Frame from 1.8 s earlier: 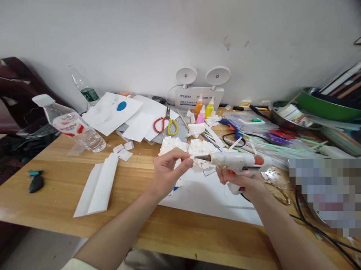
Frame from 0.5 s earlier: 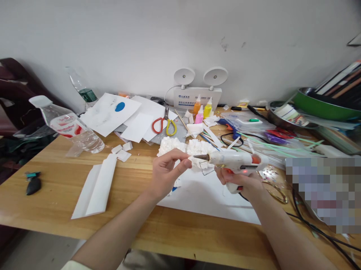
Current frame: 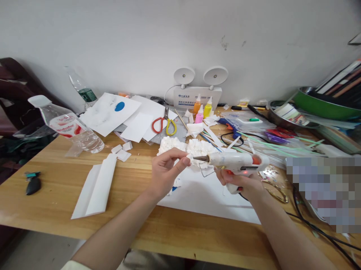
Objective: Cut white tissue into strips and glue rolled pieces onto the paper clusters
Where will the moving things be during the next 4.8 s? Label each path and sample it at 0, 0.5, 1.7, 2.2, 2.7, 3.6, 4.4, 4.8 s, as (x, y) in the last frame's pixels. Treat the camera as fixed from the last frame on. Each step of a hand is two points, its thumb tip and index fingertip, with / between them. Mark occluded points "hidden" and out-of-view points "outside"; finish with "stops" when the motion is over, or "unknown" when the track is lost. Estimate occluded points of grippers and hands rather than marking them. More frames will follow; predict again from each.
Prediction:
white hot glue gun: (235, 161) (234, 161) (239, 155) (239, 131) (234, 134) stops
small rolled tissue piece: (189, 157) (189, 156) (189, 154) (186, 151) (184, 149) hidden hidden hidden
white tissue strip: hidden hidden (224, 185) (226, 161) (225, 161) (228, 169) stops
left hand: (188, 159)/(190, 159) (189, 159)/(190, 158) (188, 157)/(189, 156) (184, 155)/(185, 155) (182, 153)/(183, 153) (175, 190)/(172, 194) (171, 188)/(172, 191) (172, 187)/(172, 192)
right hand: (226, 177)/(228, 182) (224, 177)/(227, 181) (229, 169)/(227, 173) (232, 135)/(233, 140) (238, 136)/(244, 136) (249, 143)/(245, 143) stops

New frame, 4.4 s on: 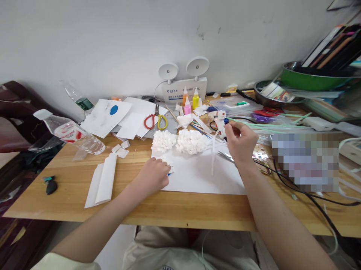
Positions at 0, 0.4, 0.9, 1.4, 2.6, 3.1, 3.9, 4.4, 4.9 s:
white tissue strip: (213, 152) (213, 152) (213, 153) (213, 153) (212, 152) (220, 155) (190, 150) (184, 153) (184, 153)
left hand: (163, 174)/(164, 177) (164, 174)/(165, 178) (164, 174)/(163, 179) (168, 174)/(168, 177) (166, 173)/(165, 172) (163, 167)/(164, 169) (187, 151)/(190, 156) (181, 154)/(183, 162) (183, 156)/(178, 166)
right hand: (228, 125)/(225, 126) (228, 125)/(225, 127) (227, 126)/(223, 128) (227, 126)/(224, 127) (233, 125)/(230, 127) (214, 139)/(214, 140) (190, 144)/(192, 144) (186, 152)/(187, 153) (187, 150)/(189, 154)

